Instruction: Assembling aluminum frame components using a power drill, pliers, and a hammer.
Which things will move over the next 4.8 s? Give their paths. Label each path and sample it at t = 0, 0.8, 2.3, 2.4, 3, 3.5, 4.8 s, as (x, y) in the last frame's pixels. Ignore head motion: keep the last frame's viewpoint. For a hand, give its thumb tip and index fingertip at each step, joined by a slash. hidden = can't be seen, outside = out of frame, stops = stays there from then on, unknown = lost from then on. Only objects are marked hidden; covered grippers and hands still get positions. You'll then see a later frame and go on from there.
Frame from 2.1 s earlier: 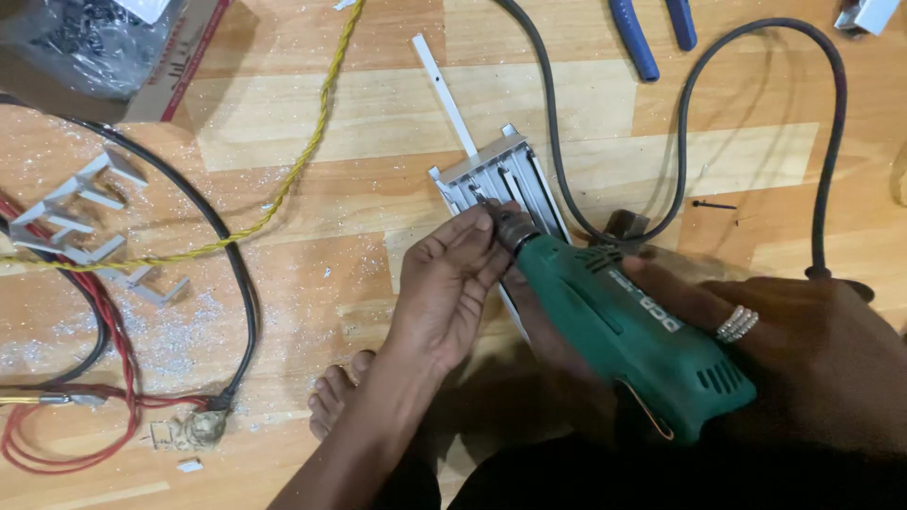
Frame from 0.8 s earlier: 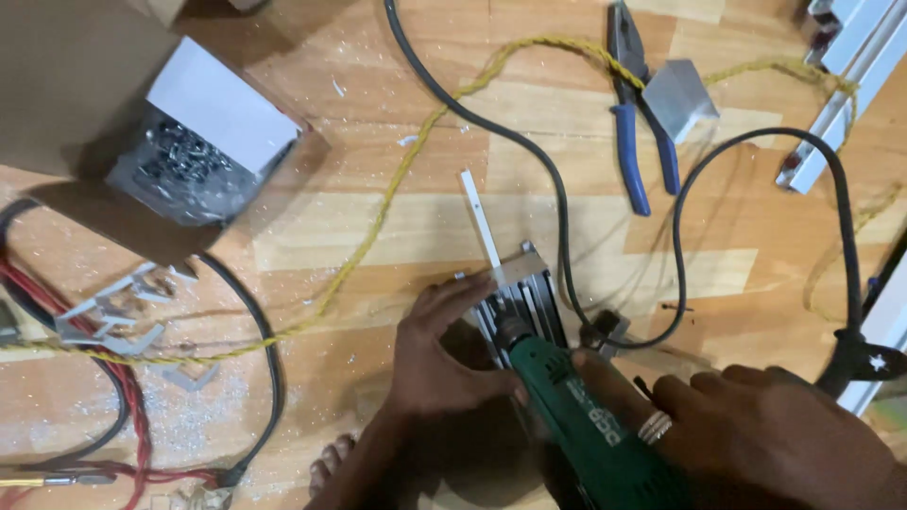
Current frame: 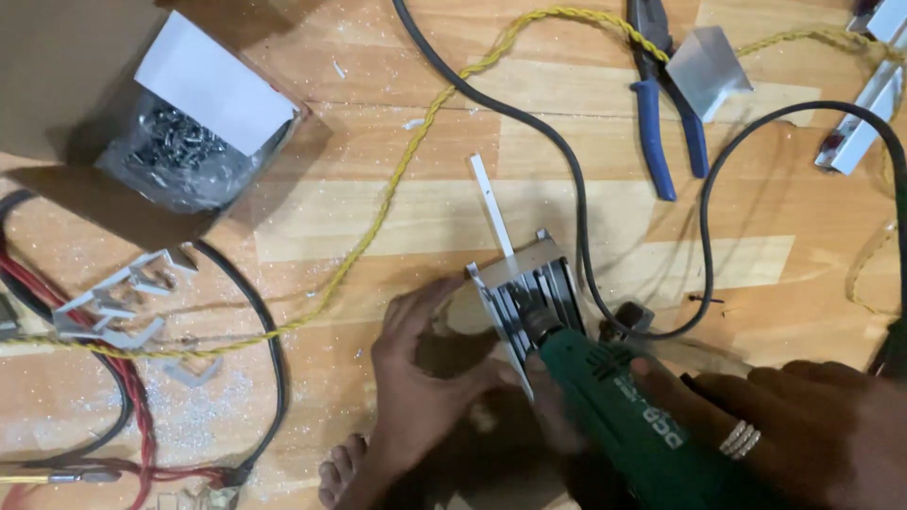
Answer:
green power drill: (631, 418) (631, 435) (652, 449) (653, 448) (658, 451) (623, 414) (612, 406)
long grooved aluminum frame profile: (536, 295) (543, 319) (543, 319) (543, 319) (543, 319) (543, 319) (549, 276)
left hand: (512, 364)/(460, 276) (453, 320)/(458, 303) (474, 309)/(492, 312) (473, 304)/(490, 310) (488, 298)/(504, 311) (507, 310)/(521, 297) (540, 369)/(505, 248)
right hand: (728, 459)/(654, 366) outside/(641, 363) (733, 509)/(675, 386) outside/(673, 391) outside/(678, 389) (701, 505)/(645, 350) (683, 481)/(636, 341)

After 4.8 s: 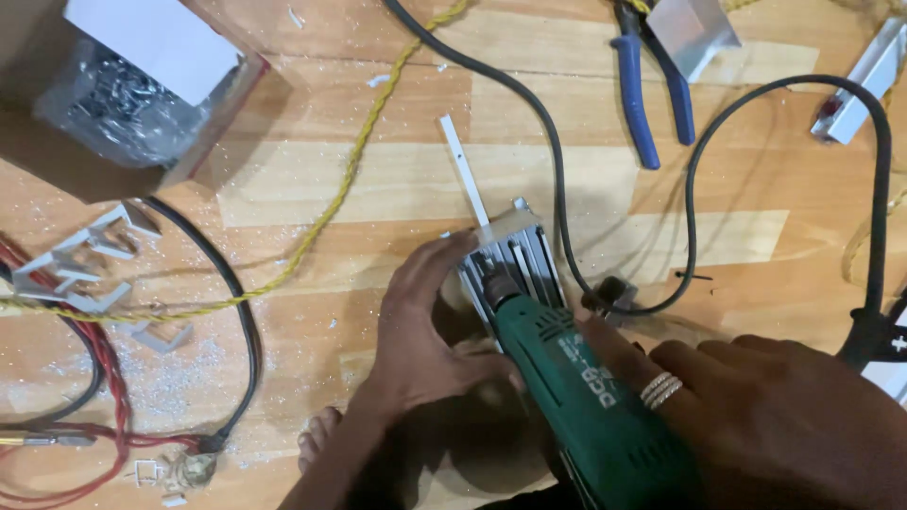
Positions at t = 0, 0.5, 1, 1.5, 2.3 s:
green power drill: (584, 397) (578, 389) (574, 390) (572, 381) (560, 351)
left hand: (511, 361)/(473, 241) (516, 367)/(467, 240) (511, 357)/(469, 238) (494, 337)/(470, 239) (498, 348)/(466, 243)
right hand: (651, 471)/(609, 332) (656, 438)/(602, 338) (651, 435)/(602, 337) (638, 422)/(594, 318) (668, 410)/(627, 349)

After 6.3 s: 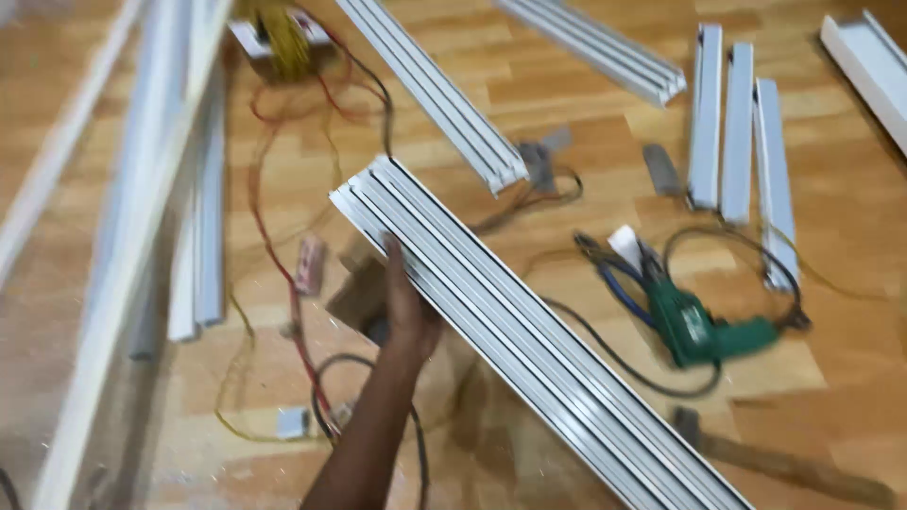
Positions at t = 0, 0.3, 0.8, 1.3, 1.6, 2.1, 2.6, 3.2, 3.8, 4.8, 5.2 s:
long grooved aluminum frame profile: (531, 354) (614, 455) (655, 494) (651, 485) stops
short aluminum angle piece: (625, 246) (625, 246) (625, 246) (625, 246) (625, 246) (613, 269) (498, 393) (468, 416) (408, 423) (369, 444) (380, 443)
blue-handled pliers: (612, 273) (612, 273) (612, 273) (612, 273) (612, 273) (612, 273) (612, 273) (614, 268) (622, 362) (491, 506) (500, 505)
left hand: (389, 243)/(431, 236) (531, 365)/(533, 388) (610, 437)/(600, 493) (586, 452)/(580, 476) (485, 491)/(488, 504) (514, 429)/(508, 426) (497, 405)/(477, 391) (453, 422)/(451, 425) (413, 425)/(407, 427) (411, 473)/(402, 404) (426, 489)/(414, 401)

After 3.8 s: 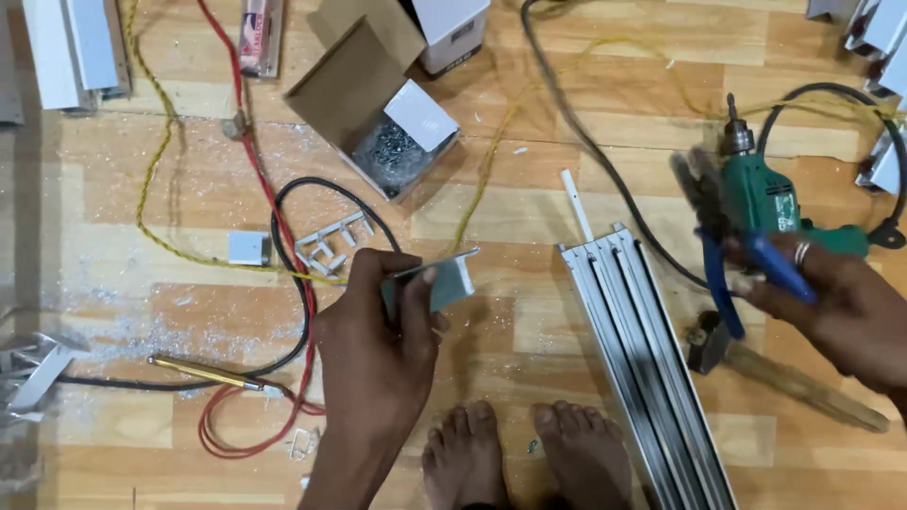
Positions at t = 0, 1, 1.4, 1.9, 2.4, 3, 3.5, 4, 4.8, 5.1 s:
short aluminum angle piece: (437, 283) (396, 336) (417, 333) (398, 329) (398, 298) (289, 278) (379, 308) (387, 316) stops
blue-handled pliers: (730, 241) (532, 400) (541, 397) (543, 395) (539, 389) (553, 411) (594, 370) (552, 399) (544, 407) (545, 406)
left hand: (424, 273)/(412, 273) (424, 344)/(432, 253) (440, 363)/(450, 251) (446, 321)/(433, 241) (404, 245)/(429, 309) (271, 244)/(319, 278) (389, 277)/(415, 301) (400, 280)/(427, 307) (390, 279)/(422, 318) (395, 279)/(423, 322)
right hand: (741, 285)/(730, 261) (609, 465)/(567, 399) (607, 451)/(571, 391) (617, 452)/(582, 395) (599, 434)/(575, 404) (628, 465)/(596, 417) (661, 466)/(638, 445) (621, 474)/(587, 444) (628, 479)/(585, 427) (623, 476)/(585, 428)

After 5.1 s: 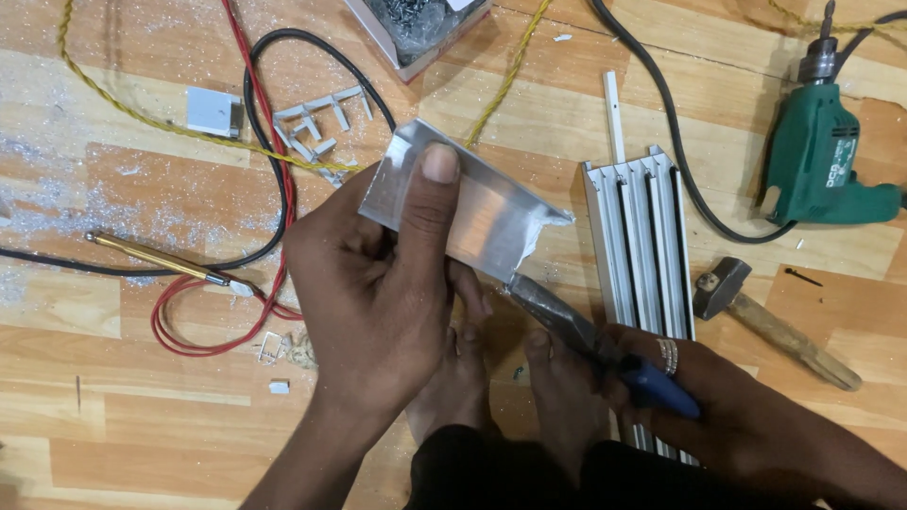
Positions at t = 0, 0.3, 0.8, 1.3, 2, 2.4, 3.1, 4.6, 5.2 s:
short aluminum angle piece: (462, 203) (476, 219) (479, 217) (457, 212) (496, 225) (526, 238) (542, 256) (351, 189) (407, 218)
blue-handled pliers: (598, 347) (605, 360) (613, 380) (602, 336) (604, 338) (610, 345) (615, 353) (579, 349) (579, 341)
left hand: (440, 159)/(463, 226) (459, 170)/(471, 246) (453, 163)/(472, 227) (448, 172)/(450, 225) (515, 236)/(485, 250) (533, 249)/(495, 266) (544, 265)/(507, 274) (301, 154)/(362, 225) (385, 178)/(415, 241)
right hand: (634, 418)/(598, 366) (630, 415)/(594, 359) (640, 406)/(613, 389) (638, 402)/(617, 373) (641, 405)/(618, 332) (643, 415)/(625, 345) (640, 403)/(621, 347) (624, 429)/(609, 419) (615, 414)/(580, 351)

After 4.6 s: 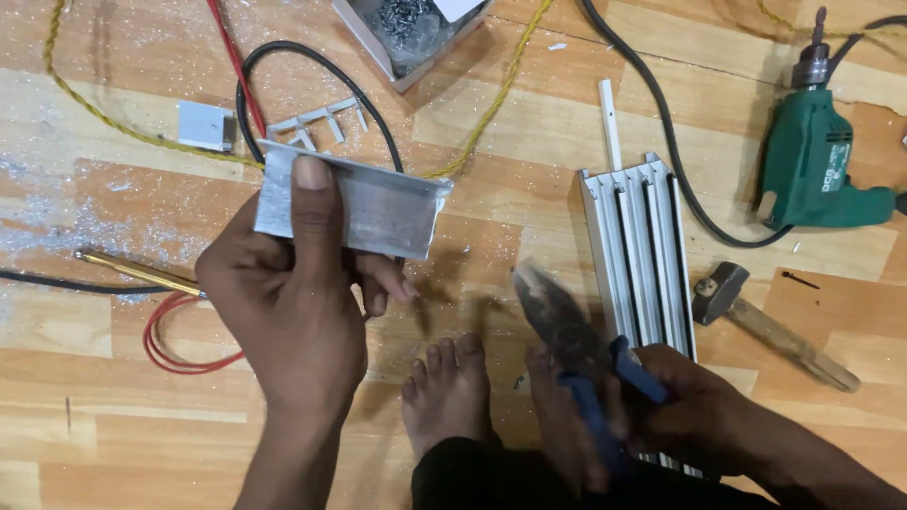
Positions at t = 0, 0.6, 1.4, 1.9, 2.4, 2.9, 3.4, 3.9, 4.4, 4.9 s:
short aluminum angle piece: (354, 201) (411, 229) (448, 247) (457, 263) (463, 241) (448, 261) (14, 182) (317, 208) (339, 218) (434, 234)
blue-handled pliers: (581, 357) (581, 348) (593, 336) (596, 345) (599, 345) (613, 338) (662, 421) (553, 327) (540, 334) (547, 364)
left hand: (304, 167)/(365, 236) (389, 189)/(419, 252) (454, 226)/(431, 263) (465, 239)/(451, 264) (428, 187)/(451, 249) (419, 193)/(426, 301) outside/(54, 181) (268, 157)/(322, 215) (304, 172)/(347, 223) (410, 187)/(409, 230)
right hand: (629, 437)/(614, 427) (619, 422)/(582, 359) (621, 388)/(590, 335) (613, 397)/(581, 352) (605, 401)/(575, 368) (638, 372)/(629, 335) (632, 445)/(628, 418) (591, 412)/(553, 382) (596, 400)/(531, 382) (615, 458)/(555, 430)

